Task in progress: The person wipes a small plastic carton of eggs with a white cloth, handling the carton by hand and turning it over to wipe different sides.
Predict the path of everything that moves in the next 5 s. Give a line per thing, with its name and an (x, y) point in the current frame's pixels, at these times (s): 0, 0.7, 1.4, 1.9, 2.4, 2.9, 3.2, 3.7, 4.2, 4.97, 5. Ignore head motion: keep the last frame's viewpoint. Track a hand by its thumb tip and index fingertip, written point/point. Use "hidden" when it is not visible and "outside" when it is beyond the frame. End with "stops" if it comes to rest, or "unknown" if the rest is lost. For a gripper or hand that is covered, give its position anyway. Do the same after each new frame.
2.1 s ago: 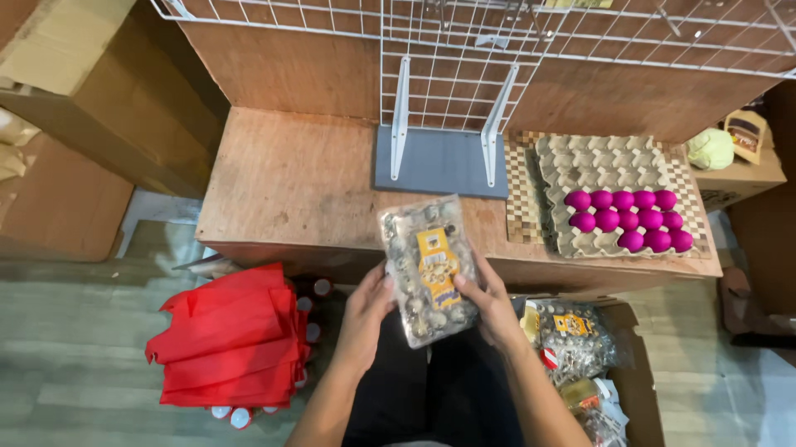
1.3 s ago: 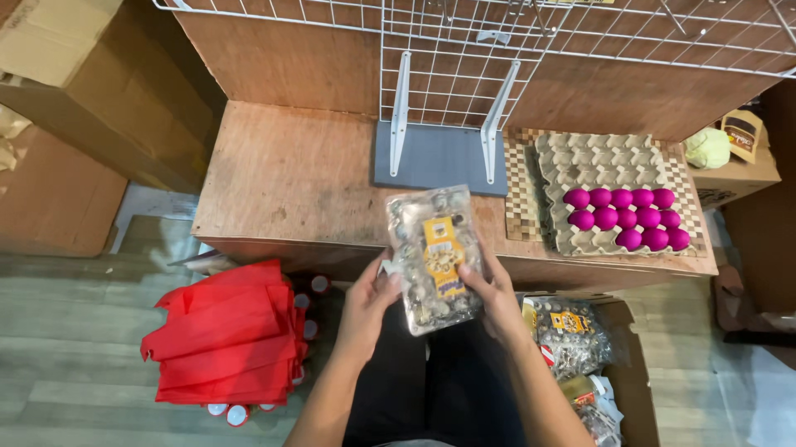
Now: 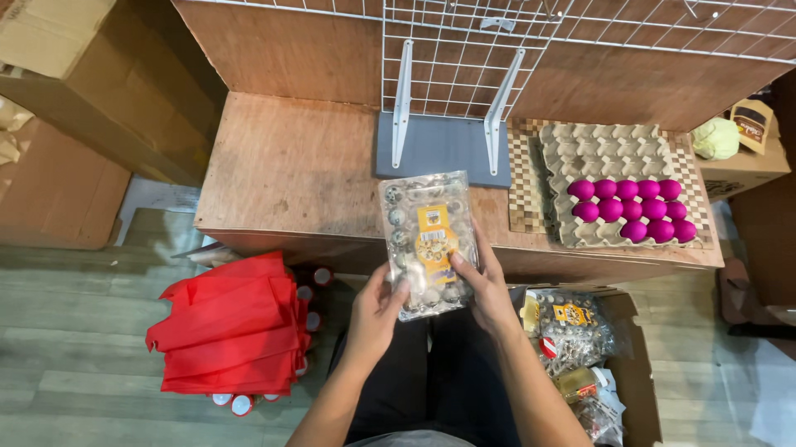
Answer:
clear plastic quail egg carton with yellow label: (430, 245) (440, 239) (455, 219) (443, 239) (424, 275) (414, 303) (408, 312) (408, 299) (410, 295) (410, 268) (413, 265)
white cloth: hidden hidden (399, 281) (378, 258) (361, 227) (408, 222) (396, 214) (426, 220) (438, 234) (411, 255) (410, 256)
left hand: (414, 288)/(402, 263) (410, 286)/(410, 271) (360, 289)/(413, 276) (350, 283)/(398, 263) (326, 249)/(378, 217) (335, 226)/(413, 230) (373, 244)/(391, 227) (354, 239)/(394, 230) (345, 233)/(401, 238) (387, 268)/(396, 254) (388, 268)/(397, 254)
right hand: (456, 260)/(475, 225) (457, 258)/(482, 220) (465, 253)/(499, 221) (462, 264)/(477, 233) (449, 290)/(466, 252) (448, 319)/(443, 268) (442, 321)/(439, 262) (438, 307)/(447, 251) (435, 306)/(445, 250) (438, 283)/(445, 241) (436, 284)/(443, 241)

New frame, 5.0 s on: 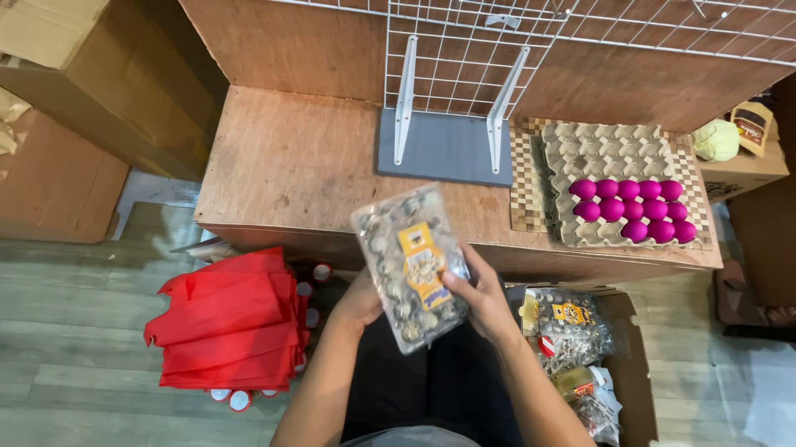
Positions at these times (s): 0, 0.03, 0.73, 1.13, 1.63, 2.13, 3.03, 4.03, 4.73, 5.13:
clear plastic quail egg carton with yellow label: (413, 267) (416, 264) (436, 251) (429, 252) (442, 249) (446, 236) (412, 282) (441, 280) (440, 309) (451, 300)
white cloth: (414, 254) (413, 255) (389, 273) (387, 271) (404, 301) (404, 293) (435, 223) (388, 264) (432, 235) (418, 250)
left hand: (389, 266)/(399, 253) (390, 267)/(400, 253) (393, 287)/(404, 271) (389, 260)/(416, 255) (421, 288)/(441, 284) (409, 278)/(433, 271) (443, 248)/(433, 208) (394, 273)/(390, 270) (426, 235)/(431, 247) (420, 277)/(435, 278)
right hand: (441, 282)/(449, 241) (439, 283)/(447, 241) (460, 266)/(468, 230) (455, 267)/(468, 234) (466, 264)/(473, 232) (467, 255)/(480, 224) (418, 286)/(439, 243) (483, 273)/(486, 255) (475, 272)/(474, 258) (483, 261)/(474, 263)

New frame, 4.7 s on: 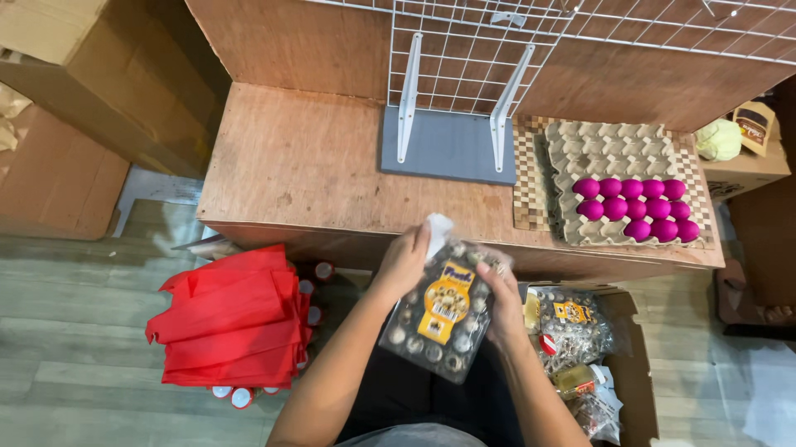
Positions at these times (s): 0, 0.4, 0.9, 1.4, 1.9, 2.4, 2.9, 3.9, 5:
clear plastic quail egg carton with yellow label: (444, 307) (455, 297) (449, 306) (448, 289) (448, 264) (448, 274) (449, 263) (426, 280) (427, 297)
white cloth: (437, 232) (422, 247) (437, 226) (399, 278) (397, 285) (397, 270) (407, 273) (399, 222) (425, 230)
left hand: (431, 232)/(435, 244) (424, 274)/(439, 276) (428, 254)/(419, 238) (419, 271)/(426, 250) (407, 295)/(411, 264) (411, 276)/(435, 267) (414, 280)/(422, 261) (417, 234)/(400, 225) (435, 236)/(429, 231)
right hand: (480, 270)/(479, 255) (487, 258)/(478, 260) (479, 266)/(475, 255) (480, 249)/(477, 232) (476, 228)/(480, 213) (473, 237)/(473, 223) (473, 235)/(474, 221) (436, 266)/(454, 237) (421, 296)/(430, 250)

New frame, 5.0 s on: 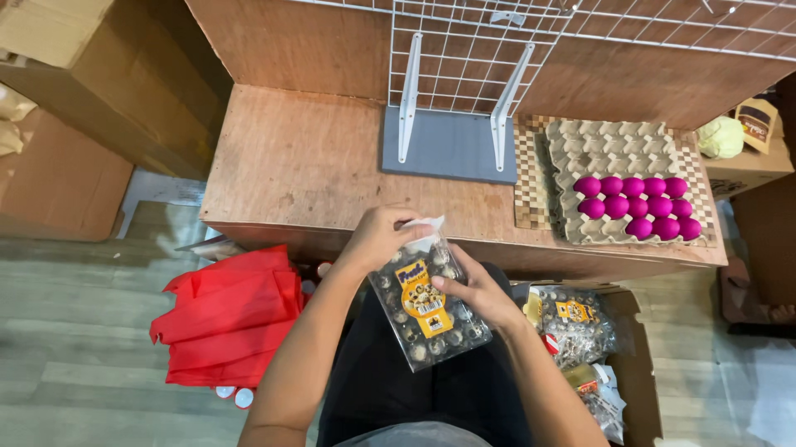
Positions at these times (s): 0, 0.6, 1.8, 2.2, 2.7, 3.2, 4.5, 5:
clear plastic quail egg carton with yellow label: (427, 298) (440, 265) (453, 236) (453, 229) (450, 174) (445, 148) stops
white cloth: (424, 231) (402, 203) (402, 260) (407, 267) (405, 247) (409, 240) (426, 269) (441, 272)
left hand: (434, 237)/(428, 232) (404, 228)/(396, 209) (407, 264)/(414, 266) (413, 267)/(420, 261) (402, 246)/(390, 236) (401, 228)/(405, 224) (420, 251)/(432, 249) (444, 263)/(448, 247)
right hand: (420, 297)/(429, 251) (457, 261)/(461, 236) (477, 235)/(487, 216) (485, 233)/(485, 225) (465, 176)/(471, 179) (451, 156)/(463, 169) (560, 322)/(558, 331) (561, 319)/(565, 328)

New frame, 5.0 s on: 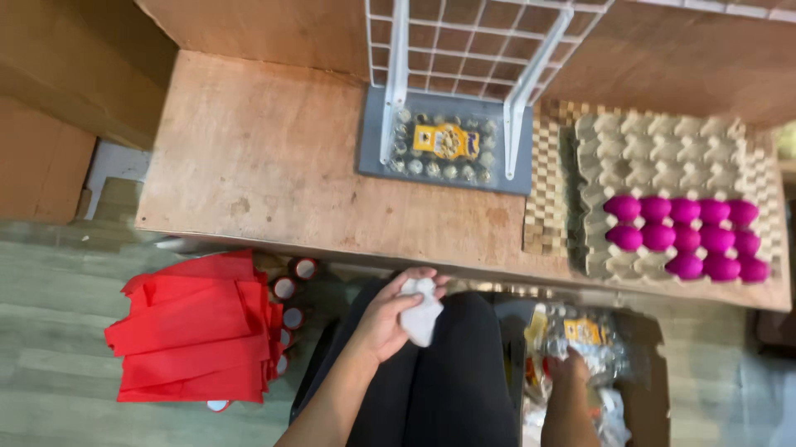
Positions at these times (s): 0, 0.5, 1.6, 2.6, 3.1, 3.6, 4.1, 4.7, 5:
clear plastic quail egg carton with yellow label: (585, 337) (582, 329) (624, 360) (411, 346) (409, 347) (405, 356) (403, 339) stops
white cloth: (420, 310) (501, 324) (551, 356) (385, 316) (368, 386) (405, 267) (400, 278) (426, 283) (385, 254)
left hand: (425, 301)/(431, 277) (514, 295)/(522, 280) (555, 356)/(569, 332) (377, 309)/(414, 314) (353, 302)/(414, 304) (353, 306)/(415, 309) (347, 303)/(412, 306) (384, 329)/(386, 291) (403, 337)/(392, 292)
right hand: (566, 341)/(569, 348) (566, 340)/(565, 356) (602, 378)/(602, 396) (389, 357)/(381, 349) (377, 411)/(372, 411) (415, 290)/(406, 283) (400, 322)/(390, 326) (450, 288)/(453, 277) (394, 279)/(387, 287)

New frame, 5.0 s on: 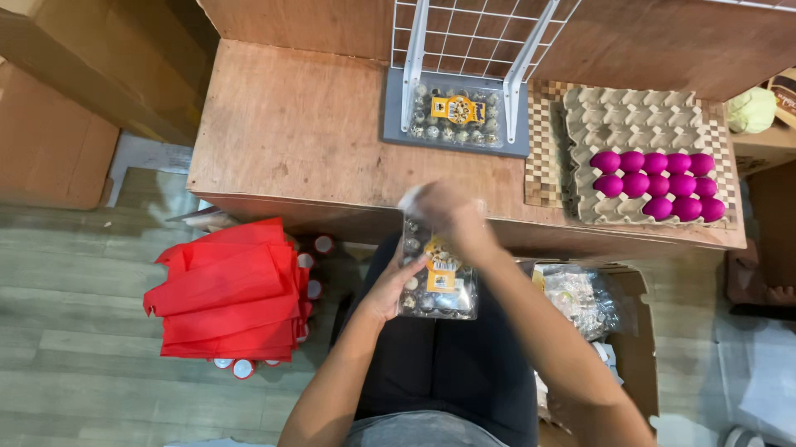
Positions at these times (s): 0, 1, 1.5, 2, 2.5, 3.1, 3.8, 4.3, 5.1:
clear plastic quail egg carton with yellow label: (440, 258) (452, 269) (444, 265) (442, 258) (437, 260) (437, 256) (463, 274) (457, 275) (434, 227)
white cloth: (413, 201) (454, 209) (475, 213) hidden hidden hidden hidden hidden hidden
left hand: (434, 263)/(419, 235) (442, 275)/(432, 240) (432, 268)/(424, 240) (434, 267)/(420, 235) (454, 261)/(419, 220) (453, 255)/(419, 222) (483, 280)/(443, 219) (483, 275)/(439, 218) (458, 225)/(401, 199)
right hand: (421, 223)/(415, 231) (453, 212)/(440, 215) (492, 217)/(475, 209) (469, 262)/(464, 243) (461, 243)/(460, 222) (461, 290)/(461, 277) (471, 238)/(468, 227) (465, 249)/(455, 247) (464, 243)/(451, 242)

